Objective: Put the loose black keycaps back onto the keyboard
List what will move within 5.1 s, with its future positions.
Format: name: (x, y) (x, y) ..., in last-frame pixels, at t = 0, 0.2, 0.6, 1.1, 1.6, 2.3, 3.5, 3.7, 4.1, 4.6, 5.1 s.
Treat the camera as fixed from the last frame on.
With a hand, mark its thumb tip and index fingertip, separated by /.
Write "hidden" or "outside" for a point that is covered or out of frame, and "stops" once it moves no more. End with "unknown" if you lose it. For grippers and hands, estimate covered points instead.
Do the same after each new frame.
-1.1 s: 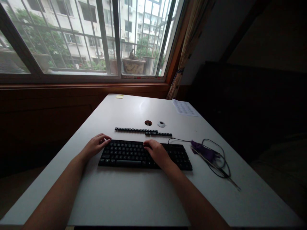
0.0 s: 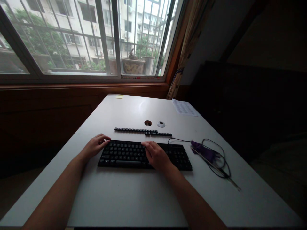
black keycap: (146, 134) (146, 134) (146, 134) (146, 134) (146, 134) (146, 134) (146, 134) (146, 134) (147, 134) (143, 137) (143, 139)
right hand: (147, 150)/(140, 144) (143, 153)/(138, 145) (135, 160)/(133, 146) (133, 162)/(132, 146) (134, 162)/(134, 147) (135, 159)/(135, 145) (144, 148)/(141, 143) (152, 142)/(147, 136) (150, 138)/(147, 132) (149, 139)/(143, 134) (146, 140)/(142, 139)

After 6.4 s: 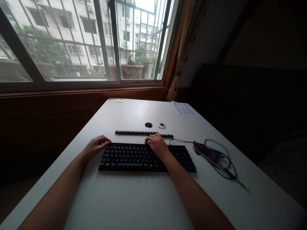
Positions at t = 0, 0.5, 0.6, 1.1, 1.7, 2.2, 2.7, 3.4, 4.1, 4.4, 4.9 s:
black keycap: (146, 142) (147, 141) (148, 143) (149, 146) (148, 148) (148, 147) (148, 148) hidden hidden hidden hidden
right hand: (147, 142)/(145, 142) (149, 142)/(147, 141) (149, 144)/(147, 143) (150, 148)/(148, 146) (150, 149)/(148, 148) (150, 150)/(147, 147) (149, 150)/(147, 147) (148, 147)/(147, 144) (148, 148)/(147, 143) stops

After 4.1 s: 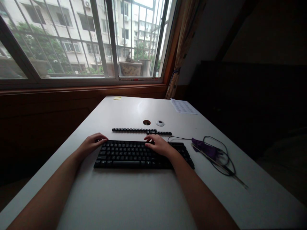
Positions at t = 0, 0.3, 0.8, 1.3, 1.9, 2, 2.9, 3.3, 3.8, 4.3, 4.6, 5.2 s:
left hand: (107, 140)/(108, 141) (107, 140)/(108, 141) (107, 140)/(108, 141) (107, 140)/(108, 141) (107, 140)/(108, 141) (107, 140)/(108, 141) (108, 139)/(108, 141) (106, 138)/(107, 139) (105, 136)/(106, 139) (103, 137)/(95, 141) (103, 137)/(94, 141) unknown
right hand: (146, 145)/(144, 140) (147, 144)/(144, 139) (147, 144)/(144, 138) (147, 144)/(144, 138) (148, 144)/(144, 138) (147, 144)/(144, 138) (146, 145)/(143, 141) (146, 145)/(143, 141) (146, 145)/(144, 142) (146, 145)/(144, 141) (150, 139)/(146, 131) (150, 140)/(147, 130)

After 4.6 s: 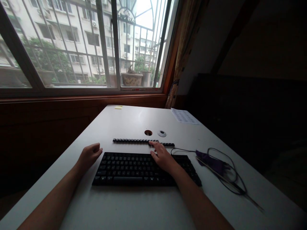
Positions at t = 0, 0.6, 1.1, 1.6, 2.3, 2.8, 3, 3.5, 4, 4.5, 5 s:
black keycap: (150, 144) (149, 144) (148, 149) (149, 151) (150, 151) (150, 152) (151, 152) (151, 153) (152, 154) stops
right hand: (152, 152)/(148, 143) (152, 153)/(149, 142) (152, 152)/(147, 146) (151, 153)/(147, 150) (153, 152)/(148, 149) (153, 152)/(150, 153) (153, 152)/(151, 153) (152, 153)/(151, 153) (154, 157)/(152, 155) (153, 161)/(152, 157) (154, 158)/(153, 156)

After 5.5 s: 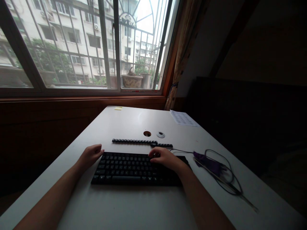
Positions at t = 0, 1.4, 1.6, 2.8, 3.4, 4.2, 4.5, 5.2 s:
left hand: (104, 151)/(96, 154) (106, 151)/(106, 152) (106, 151)/(106, 153) (106, 151)/(106, 153) (100, 145)/(100, 147) (101, 151)/(102, 150) (100, 152)/(102, 149) (101, 156)/(104, 152)
right hand: (152, 161)/(150, 157) (151, 159)/(150, 156) (151, 159)/(150, 156) (155, 148)/(152, 152) (189, 157)/(183, 153) (191, 168)/(187, 159) (193, 169)/(188, 160) (194, 170)/(189, 162)

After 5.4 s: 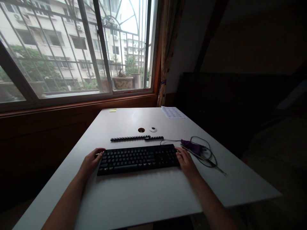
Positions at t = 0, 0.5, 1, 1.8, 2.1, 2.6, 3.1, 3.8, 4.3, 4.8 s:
wide black keycap: (147, 139) (147, 139) (147, 139) (144, 142) (144, 143) (144, 143) (143, 142) (150, 133) (156, 131) (153, 136)
right hand: (178, 154)/(175, 148) (156, 144)/(151, 138) (150, 142)/(147, 137) (148, 144)/(143, 140) (147, 144)/(143, 142) (147, 144)/(143, 144) (147, 145)/(143, 145) (152, 138)/(150, 137) (158, 133)/(160, 130) (153, 139)/(153, 135)

